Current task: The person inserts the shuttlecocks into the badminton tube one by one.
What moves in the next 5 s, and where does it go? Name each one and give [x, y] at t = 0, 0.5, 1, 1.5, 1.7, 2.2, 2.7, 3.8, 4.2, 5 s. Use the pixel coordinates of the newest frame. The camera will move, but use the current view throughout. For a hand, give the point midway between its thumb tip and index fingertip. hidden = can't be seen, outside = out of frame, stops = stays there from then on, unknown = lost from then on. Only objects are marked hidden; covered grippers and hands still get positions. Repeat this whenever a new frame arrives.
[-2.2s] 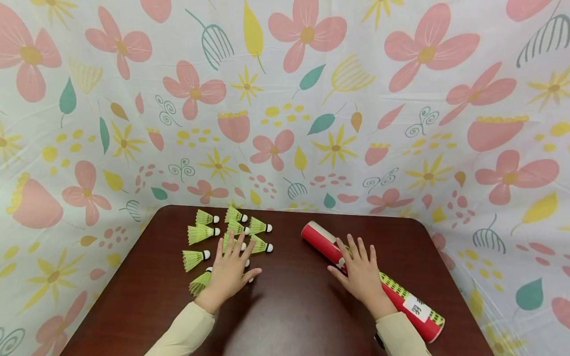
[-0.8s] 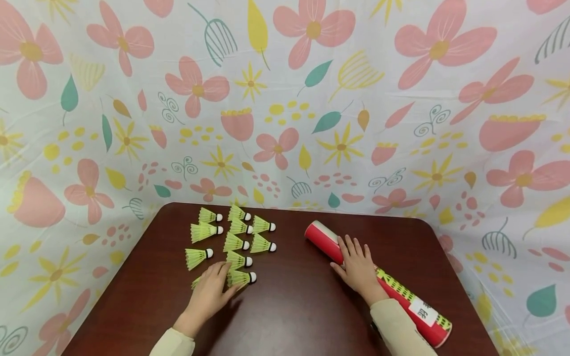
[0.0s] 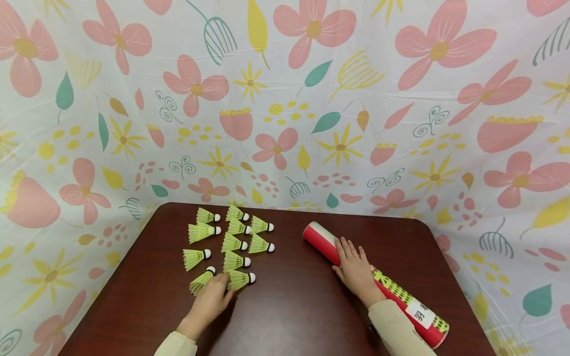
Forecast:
red badminton tube: [375, 283] [375, 283] [374, 281] [376, 280] [377, 277] [372, 268] [366, 265] [356, 270] [353, 270] [350, 270]
yellow shuttlecock: [240, 280] [242, 279] [241, 280] [243, 280] [244, 278] [241, 267] [243, 257] [255, 236] [261, 234] [266, 237]
left hand: [242, 286] [242, 288] [241, 290] [241, 289] [242, 287] [242, 279] [243, 269] [254, 245] [262, 242] [272, 246]
right hand: [344, 254] [344, 255] [345, 256] [347, 255] [346, 253] [340, 249] [335, 250] [325, 258] [322, 259] unknown

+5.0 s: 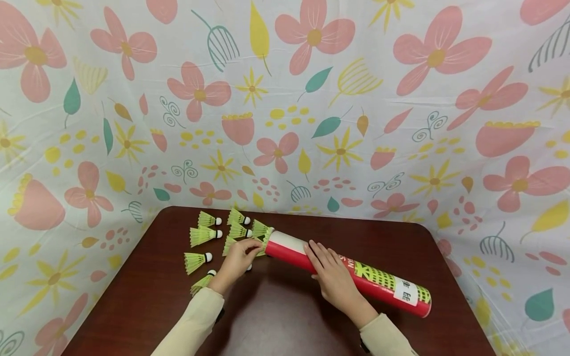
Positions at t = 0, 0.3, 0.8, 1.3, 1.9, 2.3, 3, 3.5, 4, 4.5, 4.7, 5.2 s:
yellow shuttlecock: [238, 266] [238, 266] [238, 266] [238, 266] [238, 266] [238, 266] [238, 266] [238, 266] [238, 264] [240, 257] [241, 253] [245, 246]
left hand: [273, 249] [274, 250] [276, 253] [276, 252] [259, 248] [241, 250] [236, 264] [237, 264] [237, 264] [239, 256] [240, 252] [244, 246]

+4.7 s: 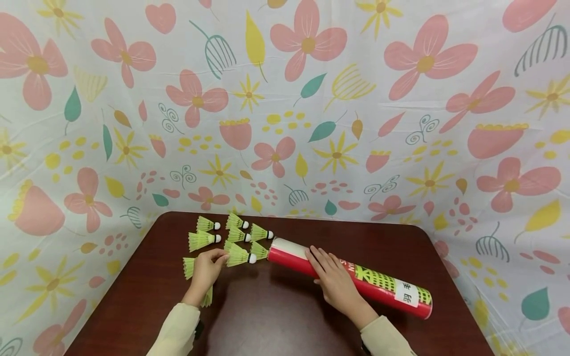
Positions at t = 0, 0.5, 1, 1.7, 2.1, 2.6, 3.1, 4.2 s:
yellow shuttlecock: [240, 256] [244, 249] [252, 245] [259, 249] [260, 251] [261, 252] [263, 252] hidden
left hand: [239, 256] [243, 250] [250, 245] [264, 247] [268, 249] [272, 252] [274, 254] [257, 245]

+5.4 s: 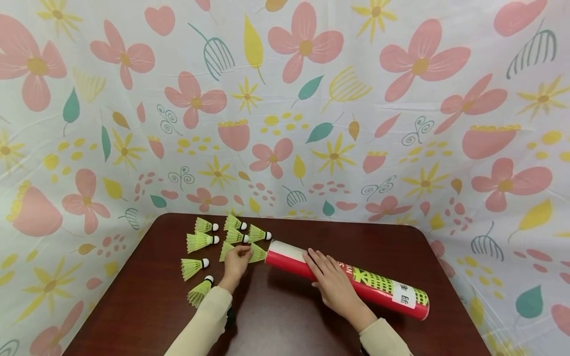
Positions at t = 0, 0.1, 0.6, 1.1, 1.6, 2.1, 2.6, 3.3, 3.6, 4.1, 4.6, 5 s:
left hand: [261, 250] [261, 252] [260, 255] [258, 253] [250, 251] [248, 248] [255, 250] [264, 252] [268, 255] [270, 256] [263, 255] [245, 253]

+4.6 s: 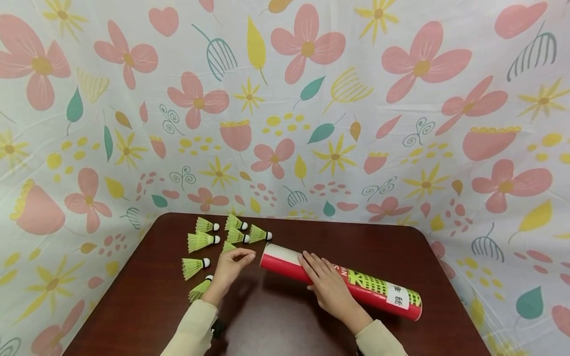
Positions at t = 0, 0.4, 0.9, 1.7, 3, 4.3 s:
yellow shuttlecock: [199, 290] [199, 290] [199, 290] [199, 290] [222, 267] [246, 260]
left hand: [264, 255] [246, 253] [218, 262] [202, 290] [223, 263] [252, 253]

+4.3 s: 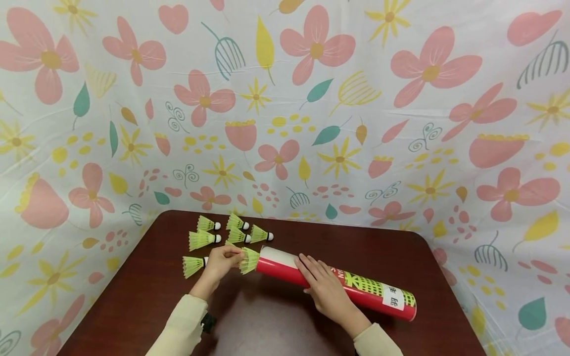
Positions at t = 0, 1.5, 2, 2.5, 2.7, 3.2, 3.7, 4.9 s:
left hand: [254, 254] [262, 256] [263, 252] [263, 259] [263, 259] [268, 260] [253, 256] [235, 256]

